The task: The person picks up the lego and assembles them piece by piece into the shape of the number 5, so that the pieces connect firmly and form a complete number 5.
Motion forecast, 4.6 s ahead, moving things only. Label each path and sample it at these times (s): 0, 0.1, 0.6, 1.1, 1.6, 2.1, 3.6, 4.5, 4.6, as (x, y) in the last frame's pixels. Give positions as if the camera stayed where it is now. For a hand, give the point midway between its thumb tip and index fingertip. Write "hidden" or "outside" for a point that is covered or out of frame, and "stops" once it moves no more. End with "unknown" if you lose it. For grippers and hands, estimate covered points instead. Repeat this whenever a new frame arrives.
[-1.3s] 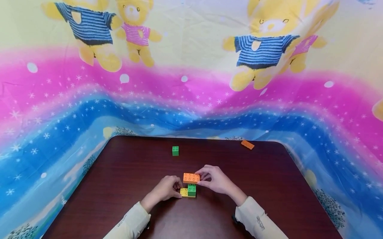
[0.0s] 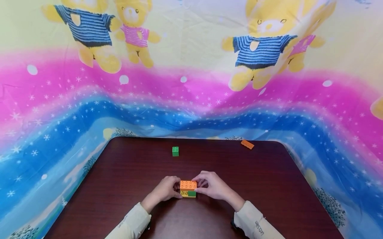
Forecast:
left hand: (183, 195) (183, 194) (184, 195) (184, 194) (183, 194) (184, 195) (182, 188) (178, 147) (177, 147)

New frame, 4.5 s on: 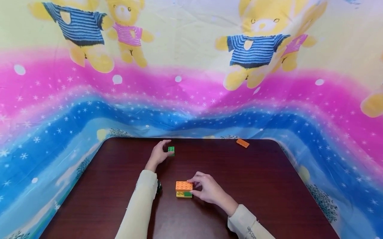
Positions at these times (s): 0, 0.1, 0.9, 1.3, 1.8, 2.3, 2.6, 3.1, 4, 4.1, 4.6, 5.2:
green square lego brick: (171, 151) (171, 151) (172, 152) (174, 151) (178, 154) (175, 163) (175, 169) (176, 177) (179, 183) stops
left hand: (173, 147) (173, 147) (173, 152) (176, 151) (180, 154) (177, 164) (178, 170) (179, 178) (183, 184) stops

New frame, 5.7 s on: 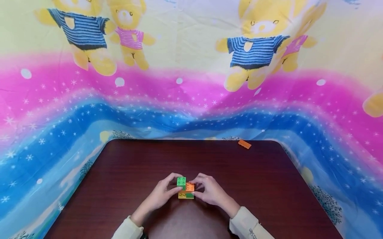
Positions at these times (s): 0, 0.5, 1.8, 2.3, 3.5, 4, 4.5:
right hand: (192, 190) (191, 190) (192, 190) (192, 190) (198, 183) (221, 163) (240, 147)

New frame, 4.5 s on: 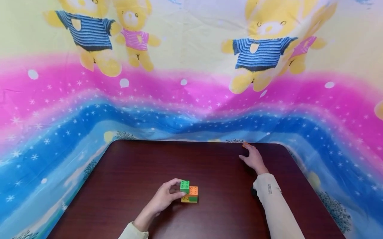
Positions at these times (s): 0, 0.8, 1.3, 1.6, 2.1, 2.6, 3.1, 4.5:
orange flat lego brick: (245, 145) (248, 148) (244, 154) (240, 155) (233, 158) (229, 159) (222, 162) (210, 169)
right hand: (244, 150) (249, 149) (247, 153) (242, 156) (233, 157) (229, 159) (222, 163) (211, 170)

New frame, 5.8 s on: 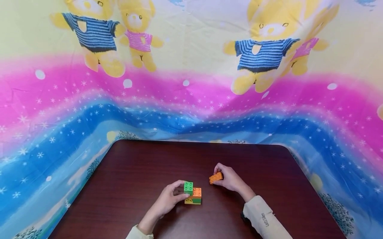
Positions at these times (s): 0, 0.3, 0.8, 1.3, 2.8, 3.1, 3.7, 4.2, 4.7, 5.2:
orange flat lego brick: (216, 177) (217, 178) (217, 180) (214, 175) (195, 184) stops
right hand: (216, 179) (216, 180) (216, 182) (213, 177) (192, 186) stops

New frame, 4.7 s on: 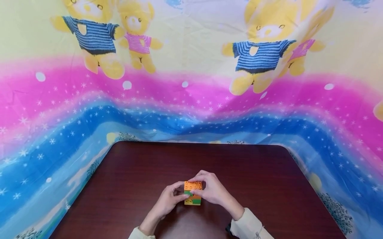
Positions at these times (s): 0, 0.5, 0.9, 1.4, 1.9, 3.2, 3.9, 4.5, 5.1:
orange long lego brick: (196, 198) (196, 198) (196, 198) (196, 198) (196, 198) (196, 195) (196, 192) (196, 187) (196, 184)
green square lego brick: (187, 193) (187, 192) (187, 192) (187, 192) (187, 192) (188, 193) (188, 189) (190, 182) (191, 177)
orange flat lego brick: (193, 185) (193, 186) (193, 186) (193, 186) (193, 186) (193, 186) (192, 181) (194, 175) (194, 171)
green square lego brick: (197, 202) (197, 202) (197, 202) (197, 202) (197, 202) (197, 202) (197, 200) (197, 196) (198, 193)
left hand: (192, 191) (192, 191) (192, 192) (192, 191) (192, 191) (191, 191) (192, 188) (192, 182) (192, 178)
right hand: (190, 188) (191, 188) (190, 188) (190, 187) (190, 188) (198, 196) (198, 192) (199, 188) (201, 187)

